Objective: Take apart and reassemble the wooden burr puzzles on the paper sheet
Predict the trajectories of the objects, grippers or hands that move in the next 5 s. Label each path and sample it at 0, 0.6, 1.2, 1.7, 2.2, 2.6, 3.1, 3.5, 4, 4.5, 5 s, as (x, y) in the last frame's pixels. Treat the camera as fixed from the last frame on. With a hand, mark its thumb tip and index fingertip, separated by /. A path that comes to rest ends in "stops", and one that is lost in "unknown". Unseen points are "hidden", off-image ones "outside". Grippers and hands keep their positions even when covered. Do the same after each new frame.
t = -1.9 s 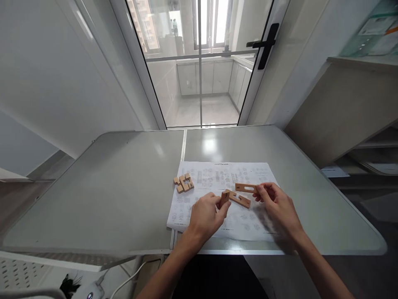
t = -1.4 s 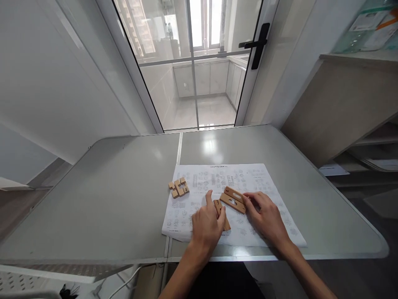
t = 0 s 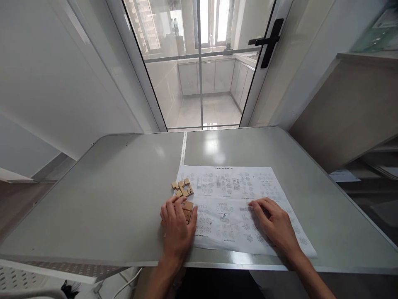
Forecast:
flat wooden slat with oval slot: (188, 205) (179, 209) stops
flat notched wooden slat marked 2: (187, 213) (177, 219) stops
flat notched wooden slat marked 1: (185, 223) (174, 230) stops
small notched wooden burr block: (183, 189) (183, 189) (183, 189) (183, 189) (183, 189) (183, 189) (183, 189) (182, 189) (195, 200) (210, 212) (227, 227)
small notched wooden burr block: (188, 186) (188, 186) (188, 186) (188, 186) (188, 186) (188, 186) (188, 186) (187, 187) (186, 180) (225, 212) (235, 228)
left hand: (193, 207)/(187, 200) (159, 214)/(150, 230) (161, 218)/(154, 231) (161, 218)/(154, 232) (161, 218)/(154, 231) (161, 218)/(154, 232) (161, 217)/(155, 231) (187, 199)/(175, 190) (194, 184)/(184, 179) (237, 225)/(224, 205) (246, 247)/(237, 212)
right hand: (254, 203)/(250, 209) (252, 203)/(249, 210) (256, 224)/(250, 226) (257, 223)/(251, 226) stops

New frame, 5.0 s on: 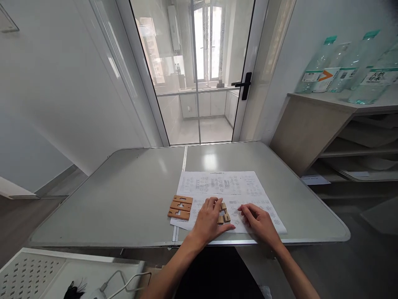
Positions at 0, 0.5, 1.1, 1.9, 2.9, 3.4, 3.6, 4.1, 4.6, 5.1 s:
small notched wooden burr block: hidden (214, 215) (195, 215) (204, 209) (212, 213) (214, 220) (214, 220) (215, 220) (215, 218) (211, 215)
small notched wooden burr block: (221, 215) (220, 214) (220, 214) (220, 214) (218, 215) (217, 218) (217, 219) (217, 220) stops
left hand: (235, 229)/(227, 201) (223, 227)/(217, 201) (187, 202)/(199, 222) (213, 213)/(215, 208) (210, 208)/(215, 210) (216, 214)/(222, 217) (215, 214)/(222, 217) (217, 215)/(224, 218) (221, 223)/(224, 219) (218, 220)/(216, 210)
right hand: (242, 206)/(238, 212) (240, 206)/(238, 213) (240, 207)/(238, 213) (226, 216)/(225, 211) (223, 212)/(218, 213) (219, 219)/(224, 223) (218, 217)/(221, 220) (216, 214)/(223, 220) (216, 213)/(224, 220) (216, 206)/(222, 217)

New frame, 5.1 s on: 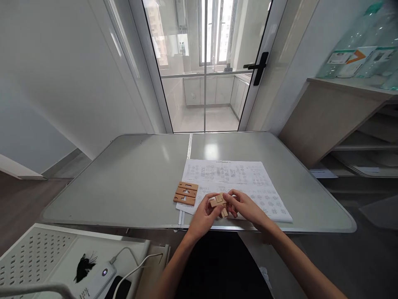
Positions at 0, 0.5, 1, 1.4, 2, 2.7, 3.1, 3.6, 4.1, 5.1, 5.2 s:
small notched wooden burr block: (217, 201) (212, 195) (210, 194) (212, 195) (218, 201) (221, 203) (221, 204) (224, 209) (225, 214) (264, 173) (265, 172)
small notched wooden burr block: (223, 209) (215, 200) (214, 199) (216, 201) (222, 207) (224, 210) (224, 210) (228, 216) (228, 218) hidden hidden
small notched wooden burr block: hidden (225, 204) (226, 193) (222, 196) (224, 200) (226, 202) (226, 203) (228, 210) (229, 213) hidden hidden
left hand: (224, 207)/(220, 196) (223, 205)/(212, 190) (222, 204)/(210, 188) (224, 207)/(213, 189) (230, 214)/(219, 192) (228, 216)/(221, 194) (230, 216)/(223, 195) (235, 230)/(227, 201) (235, 231)/(228, 202) (227, 215)/(228, 206) (227, 215)/(228, 207)
right hand: (222, 192)/(227, 203) (226, 199)/(229, 197) (227, 197)/(226, 199) (222, 202)/(218, 198) (227, 201)/(220, 198) (231, 202)/(222, 198) (228, 204)/(223, 200) (232, 209)/(228, 209) (231, 206)/(238, 221) (262, 170)/(261, 170) (263, 167)/(259, 167)

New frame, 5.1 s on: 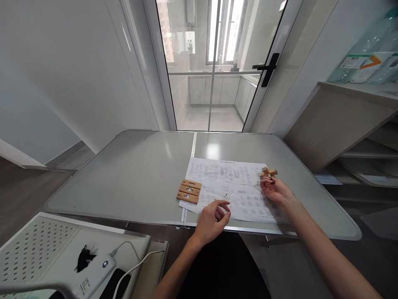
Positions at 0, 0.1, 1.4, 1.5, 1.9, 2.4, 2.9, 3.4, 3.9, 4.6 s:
flat wooden slat with oval slot: (192, 184) (192, 184) (197, 182) (199, 182) (218, 184) (223, 183) (221, 183) (224, 182) (222, 185) (214, 180)
flat notched wooden slat marked 2: (190, 191) (190, 191) (195, 189) (196, 189) (212, 191) (216, 189) (213, 188) (213, 188) (213, 188) (230, 187)
flat notched wooden slat marked 1: (187, 198) (187, 198) (194, 196) (196, 195) (212, 196) (212, 191) (207, 187) (210, 184) (210, 174) (210, 174)
left hand: (231, 214)/(232, 206) (231, 214)/(232, 207) (202, 194)/(192, 177) (202, 194)/(194, 177) (217, 200)/(214, 179) (218, 201)/(212, 177) (209, 201)/(201, 180) (213, 202)/(202, 178) (226, 199)/(217, 175) (215, 185)/(213, 190)
right hand: (267, 171)/(266, 171) (268, 168)/(264, 168) (241, 195)/(239, 206) (241, 195)/(239, 205) (240, 194)/(238, 204) (235, 194)/(234, 203) (226, 192)/(227, 193) (229, 190)/(228, 196) (226, 194)/(223, 199) (235, 187)/(230, 188)

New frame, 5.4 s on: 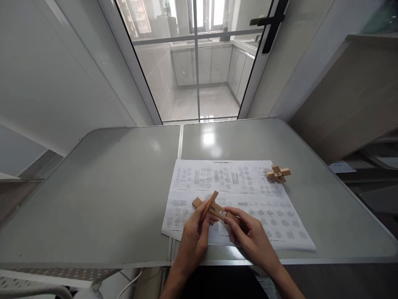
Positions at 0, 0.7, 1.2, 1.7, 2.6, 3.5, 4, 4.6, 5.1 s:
flat wooden slat with oval slot: (208, 206) (212, 205) (216, 206) (210, 209) (205, 207) (207, 206) (224, 214) (222, 217) (223, 219)
flat notched wooden slat marked 2: (220, 213) (223, 213) (228, 214) (223, 217) (220, 218) (226, 218) (220, 210) (219, 213) (219, 215)
left hand: (210, 216)/(213, 197) (210, 219)/(213, 198) (215, 222)/(216, 198) (211, 218)/(215, 197) (205, 211)/(210, 196) (210, 209)/(212, 196) (226, 214)/(227, 202) (224, 219)/(227, 211) (226, 221)/(229, 211)
right hand: (227, 218)/(221, 213) (229, 217)/(222, 215) (230, 216)/(224, 210) (224, 221)/(219, 213) (225, 226)/(218, 222) (227, 222)/(222, 223) (225, 222)/(224, 229) (226, 225)/(225, 232) (225, 227)/(216, 218)

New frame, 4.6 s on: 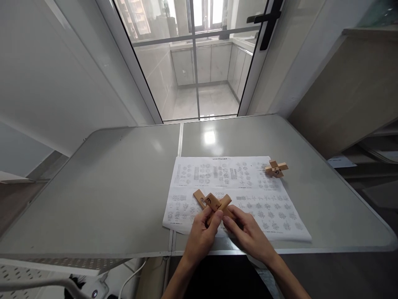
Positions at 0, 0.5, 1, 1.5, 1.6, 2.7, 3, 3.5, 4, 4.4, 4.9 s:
flat wooden slat with oval slot: (220, 209) (220, 211) (221, 210) (222, 211) (222, 211) (225, 202) (222, 205) (213, 218) stops
flat notched wooden slat marked 2: (217, 206) (216, 208) (217, 206) (217, 207) (217, 207) (221, 198) (217, 200) (210, 213) (207, 218) (206, 221) (206, 221)
flat notched wooden slat marked 1: (201, 200) (201, 200) (201, 200) (201, 200) (201, 200) (195, 206) (184, 200) (212, 205) (218, 219) (212, 221) (212, 221)
left hand: (221, 210)/(225, 204) (223, 212)/(226, 205) (224, 212)/(227, 201) (224, 213)/(229, 204) (224, 213)/(228, 205) (195, 206)/(196, 207) (188, 201)/(182, 201) (210, 198)/(202, 197) (222, 194)/(216, 201) (222, 201)/(216, 201) (221, 204)/(215, 199)
right hand: (223, 217)/(223, 224) (222, 218)/(214, 211) (222, 218)/(214, 210) (222, 218)/(215, 212) (222, 217)/(215, 212) (225, 209)/(224, 214) (223, 211)/(222, 217) (218, 216)/(215, 220) (219, 222)/(213, 224) (217, 222)/(211, 223) (217, 222)/(210, 222)

